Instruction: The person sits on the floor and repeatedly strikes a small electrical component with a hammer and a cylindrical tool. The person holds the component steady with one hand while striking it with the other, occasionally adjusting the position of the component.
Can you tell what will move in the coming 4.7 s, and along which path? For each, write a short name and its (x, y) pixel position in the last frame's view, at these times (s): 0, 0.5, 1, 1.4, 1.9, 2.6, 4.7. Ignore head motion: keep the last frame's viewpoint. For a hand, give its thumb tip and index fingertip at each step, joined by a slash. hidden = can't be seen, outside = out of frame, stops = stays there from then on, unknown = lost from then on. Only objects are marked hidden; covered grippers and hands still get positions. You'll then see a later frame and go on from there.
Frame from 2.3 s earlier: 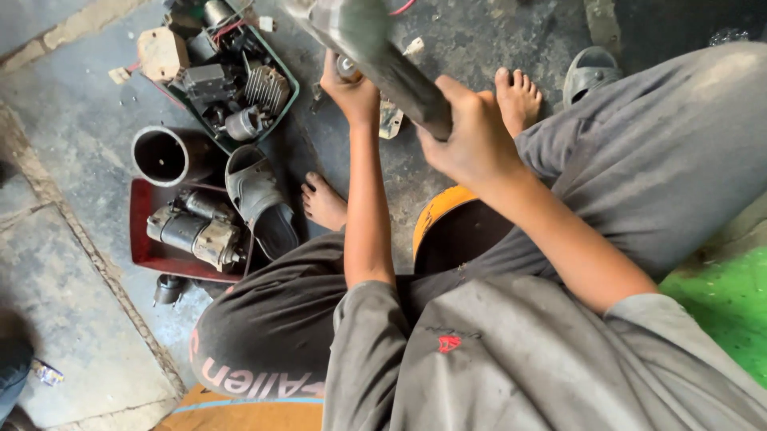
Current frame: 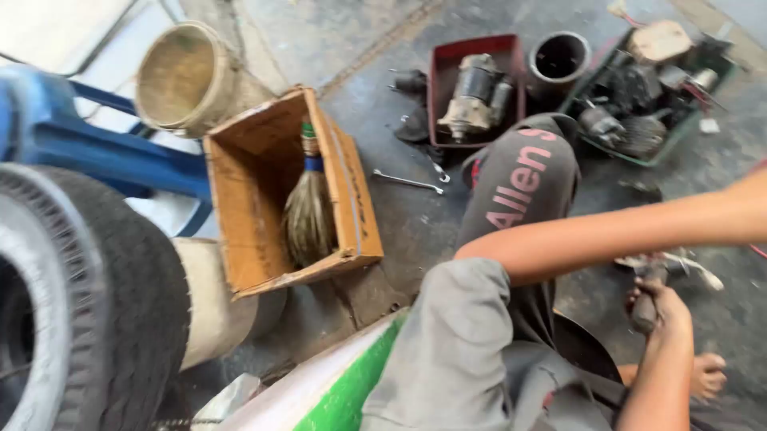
metal hammer: (647, 297) (633, 264) (629, 276) (639, 256) (644, 268) (679, 256) hidden
amber-handled screwdriver: hidden outside (752, 50) (740, 36) (704, 144) (683, 209) (635, 244)
left hand: outside outside outside outside outside/(762, 98) (706, 228)/(680, 207) (716, 261)/(704, 214)
right hand: (629, 262)/(634, 267) (612, 303)/(619, 304) (615, 310)/(629, 310) (617, 297)/(624, 294) (608, 286)/(615, 300) (640, 258)/(641, 269) unknown

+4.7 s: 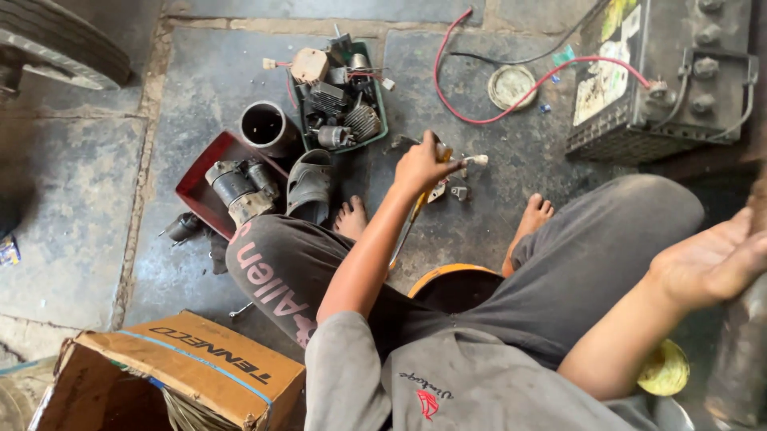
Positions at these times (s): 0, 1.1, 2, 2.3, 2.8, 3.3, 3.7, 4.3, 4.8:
metal hammer: hidden (721, 232) (646, 227) (641, 230) (639, 221) (533, 165) (469, 155) (455, 168) (465, 131)
amber-handled screwdriver: (425, 192) (410, 134) (412, 140) (412, 138) (409, 139) (419, 138) stops
left hand: (465, 162)/(435, 141) (428, 132)/(412, 127) (432, 139)/(414, 138) (433, 134)/(414, 134) (431, 135)/(408, 130) (439, 141)/(419, 129) stops

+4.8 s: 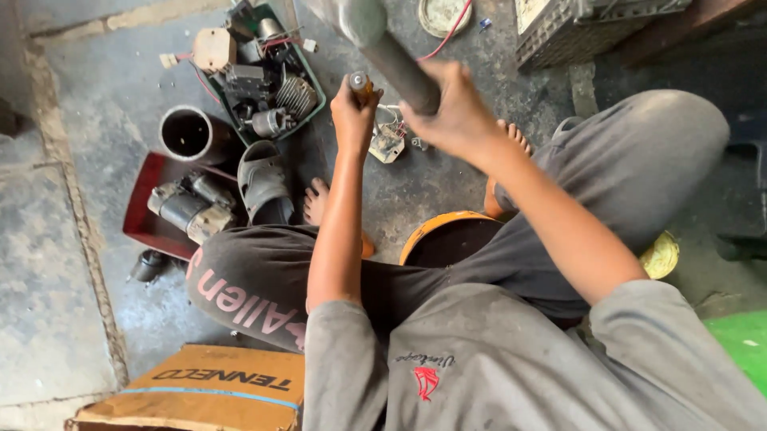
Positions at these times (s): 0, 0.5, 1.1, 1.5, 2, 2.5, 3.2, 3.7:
metal hammer: (401, 72) (435, 86) (437, 88) (439, 67) (485, 60) (424, 97) (483, 89) (436, 125)
amber-handled screwdriver: (361, 87) (347, 92) (373, 96) (368, 92) (374, 100) (370, 93) (366, 95) (378, 108)
left hand: (379, 92)/(361, 85) (369, 96)/(349, 93) (385, 98)/(371, 90) (388, 96)/(373, 83) (392, 105)/(374, 93) (387, 96)/(372, 86) (383, 96)/(365, 89) (390, 102)/(366, 98)
right hand: (406, 117)/(416, 104) (429, 121)/(431, 95) (419, 123)/(429, 108) (430, 113)/(443, 105) (467, 101)/(482, 83) (423, 135)/(429, 102) (453, 114)/(474, 102) (424, 143)/(435, 137)

